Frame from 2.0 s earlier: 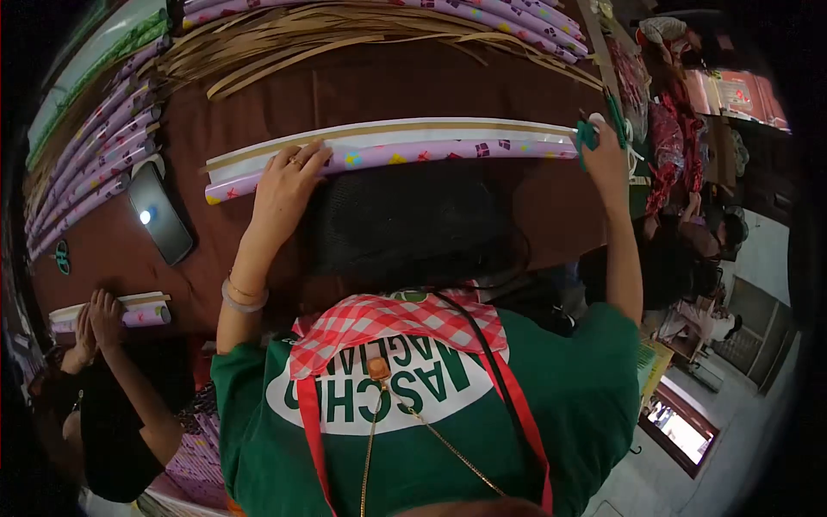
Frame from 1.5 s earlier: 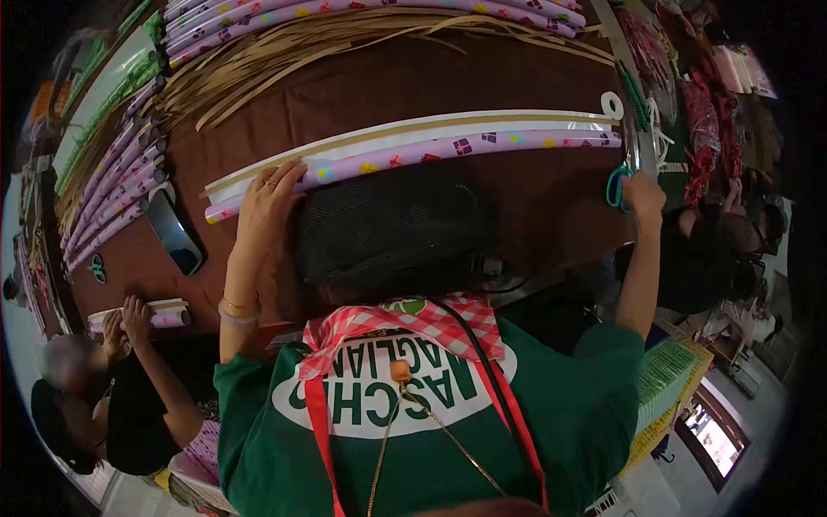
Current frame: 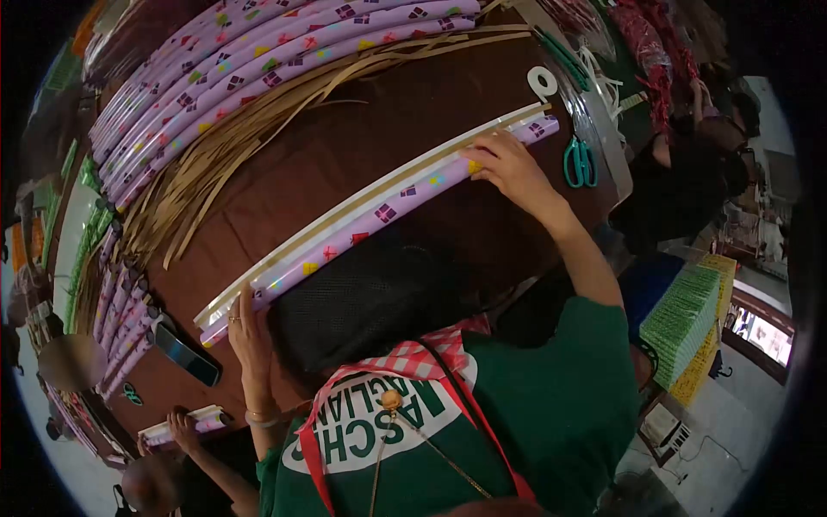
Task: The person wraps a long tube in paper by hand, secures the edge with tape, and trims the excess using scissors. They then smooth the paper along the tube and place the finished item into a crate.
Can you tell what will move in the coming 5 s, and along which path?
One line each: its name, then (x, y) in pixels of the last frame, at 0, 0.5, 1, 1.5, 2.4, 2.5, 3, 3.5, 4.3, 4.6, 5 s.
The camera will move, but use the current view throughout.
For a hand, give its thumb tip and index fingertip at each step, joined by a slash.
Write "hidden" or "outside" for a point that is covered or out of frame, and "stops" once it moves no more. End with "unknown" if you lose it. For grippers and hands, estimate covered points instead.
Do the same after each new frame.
purple patterned paper tube: (385, 209) (390, 216) (344, 251) (333, 257) (359, 240) (361, 238) (374, 230) (347, 182) (344, 143) (358, 128) (395, 109)
left hand: (260, 308)/(252, 285) (263, 310)/(256, 289) (265, 314)/(254, 291) (265, 314)/(251, 299) (283, 306)/(288, 281) (286, 302)/(286, 278) (294, 288)/(289, 260) (283, 277)/(274, 258) (334, 241)/(322, 228) (328, 227)/(300, 212) (339, 275)/(319, 256)
right hand: (478, 175)/(468, 156) (508, 173)/(509, 140) (517, 169)/(506, 150) (497, 182)/(490, 159) (494, 182)/(479, 162) (494, 184)/(479, 161) (461, 198)/(443, 175) (422, 102)/(392, 82) (404, 141)/(420, 90) (346, 37)/outside (506, 1)/outside

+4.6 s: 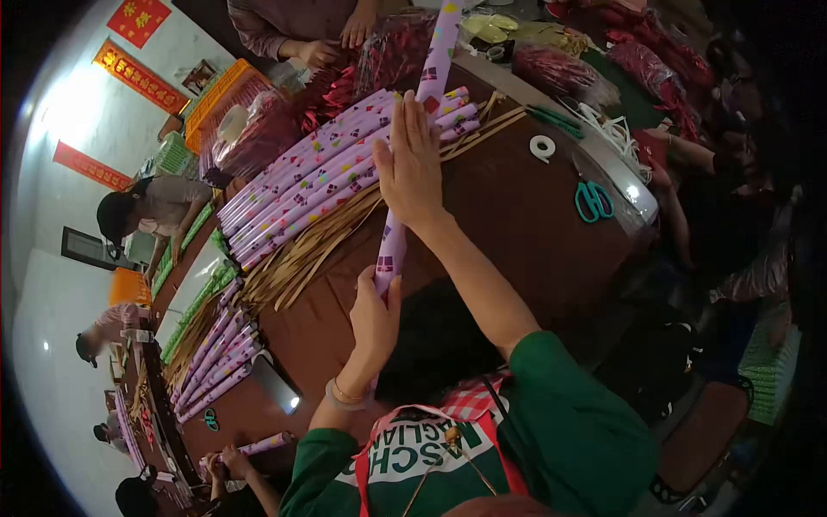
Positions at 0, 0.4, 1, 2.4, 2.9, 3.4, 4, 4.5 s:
purple patterned paper tube: (403, 200) (438, 190) (452, 195) (369, 321) (360, 340) (354, 356) stops
left hand: (396, 280)/(376, 269) (405, 320)/(392, 307) (391, 352)/(379, 337) (339, 374)/(347, 379) (334, 384)/(342, 395) (337, 376)/(338, 389) (337, 389)/(343, 385) (338, 382)/(341, 384)
right hand: (376, 141)/(400, 99) (494, 85)/(482, 87) (522, 29)/(537, 18) (412, 290)/(366, 296) (393, 298)/(360, 309) (392, 331)/(343, 348) (391, 349)/(363, 378) (380, 355)/(344, 376)

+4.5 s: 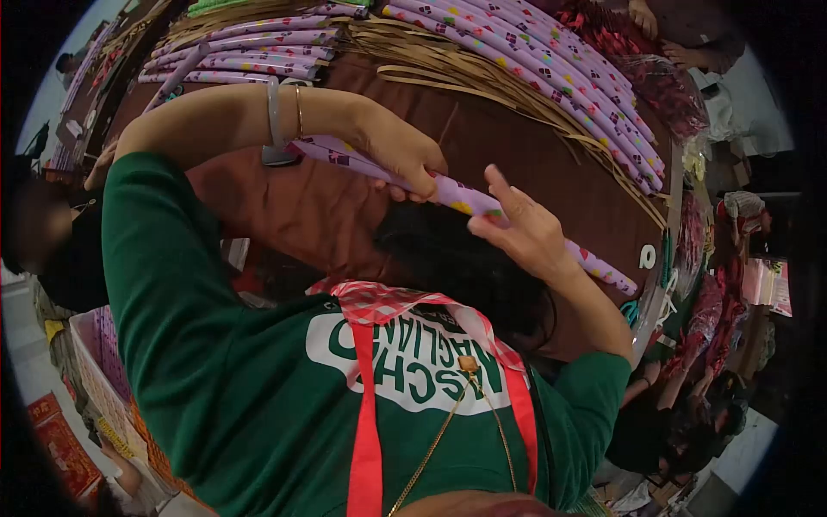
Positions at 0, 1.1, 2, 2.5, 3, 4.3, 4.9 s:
purple patterned paper tube: (465, 199) (422, 167) (385, 161) (379, 162) (377, 173) (483, 188) (474, 179)
left hand: (427, 202)/(414, 202) (425, 179)/(426, 152) (419, 193)/(427, 166) (423, 196)/(431, 163) (427, 199)/(429, 157) (406, 170)/(408, 144) (399, 155)/(400, 131)
right hand: (487, 225)/(460, 211) (434, 203)/(405, 130) (371, 184)/(325, 129) (335, 174)/(292, 103) (286, 169)/(242, 108) (434, 188)/(464, 141) (621, 255)/(640, 245)

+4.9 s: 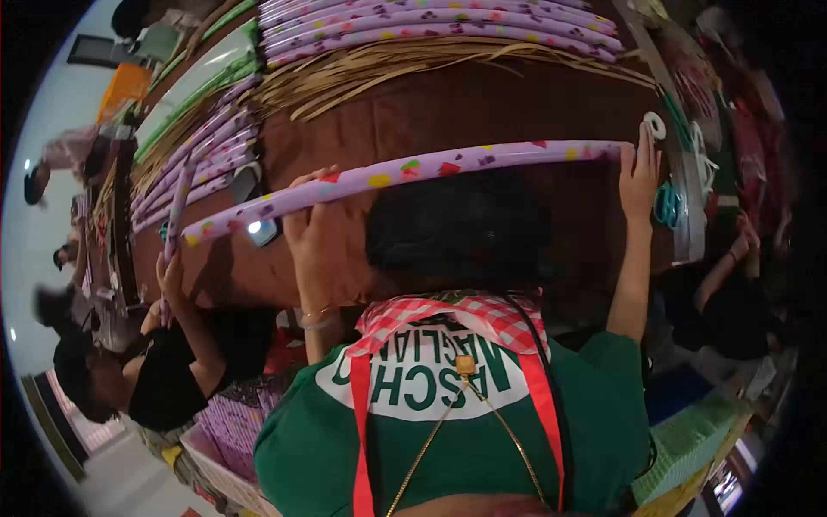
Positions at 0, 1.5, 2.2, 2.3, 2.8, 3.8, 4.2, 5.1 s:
purple patterned paper tube: (411, 169) (354, 190) (354, 188) (348, 187) (340, 191) outside hidden hidden
left hand: (326, 196)/(315, 175) (332, 196)/(320, 183) (335, 199)/(321, 183) (332, 198)/(320, 183) (327, 193)/(311, 184) (293, 354)/(288, 347) (381, 414)/(374, 416) (415, 441)/(401, 442)
right hand: (625, 146)/(641, 124) (368, 175)/(374, 163) (398, 193)/(374, 165) (408, 191)/(383, 157) (452, 193)/(433, 158) outside outside (302, 219)/(279, 216)

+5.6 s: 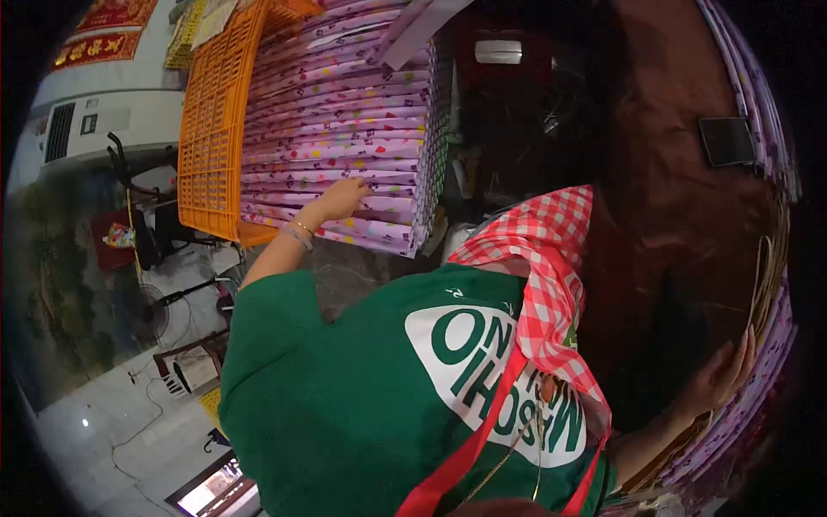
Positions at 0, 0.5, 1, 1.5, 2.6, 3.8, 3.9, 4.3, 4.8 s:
purple patterned paper tube: (329, 196) outside (775, 238) (676, 312) (655, 339) (646, 325) (649, 322) (646, 348) (662, 337)
white tape roll: (610, 501) (610, 501) (610, 501) (610, 501) (610, 501) (610, 501) (610, 501) (605, 496) (667, 477)

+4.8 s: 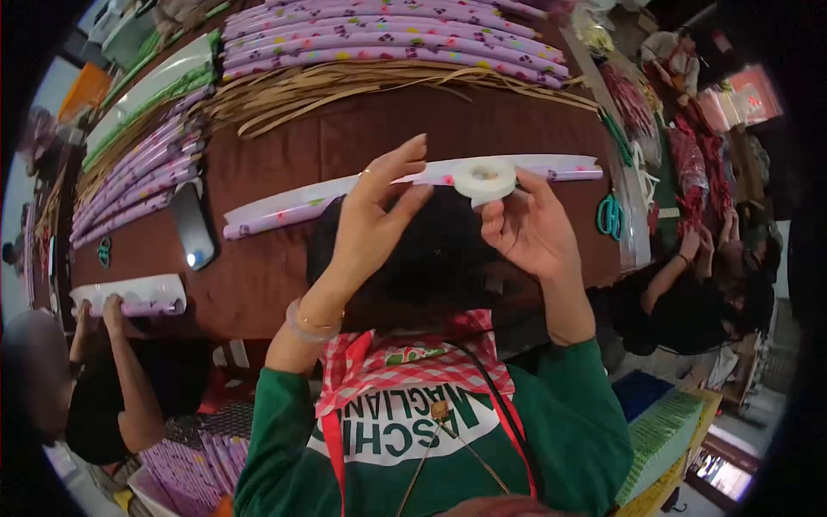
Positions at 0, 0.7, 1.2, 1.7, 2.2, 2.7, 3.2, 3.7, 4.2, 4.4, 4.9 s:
white tape roll: (485, 178) (403, 287) (387, 257) (373, 257) (307, 186) (307, 188) (294, 172) (299, 174) (309, 163) (336, 151) (434, 98)
left hand: (427, 190)/(425, 146) (371, 284)/(376, 268) (335, 273)/(337, 258) (293, 265)/(291, 259) (227, 219)/(227, 222) (230, 219)/(227, 221) (217, 205)/(216, 209) (220, 204)/(219, 210) stops
right hand: (518, 168)/(488, 176) (425, 317)/(410, 267) (404, 281)/(394, 260) (359, 249)/(365, 250) (284, 184)/(303, 198) (287, 195)/(304, 195) (267, 178)/(286, 178) (271, 179)/(287, 180) (279, 163)/(304, 162) (313, 157)/(333, 146) (465, 122)/(478, 131)

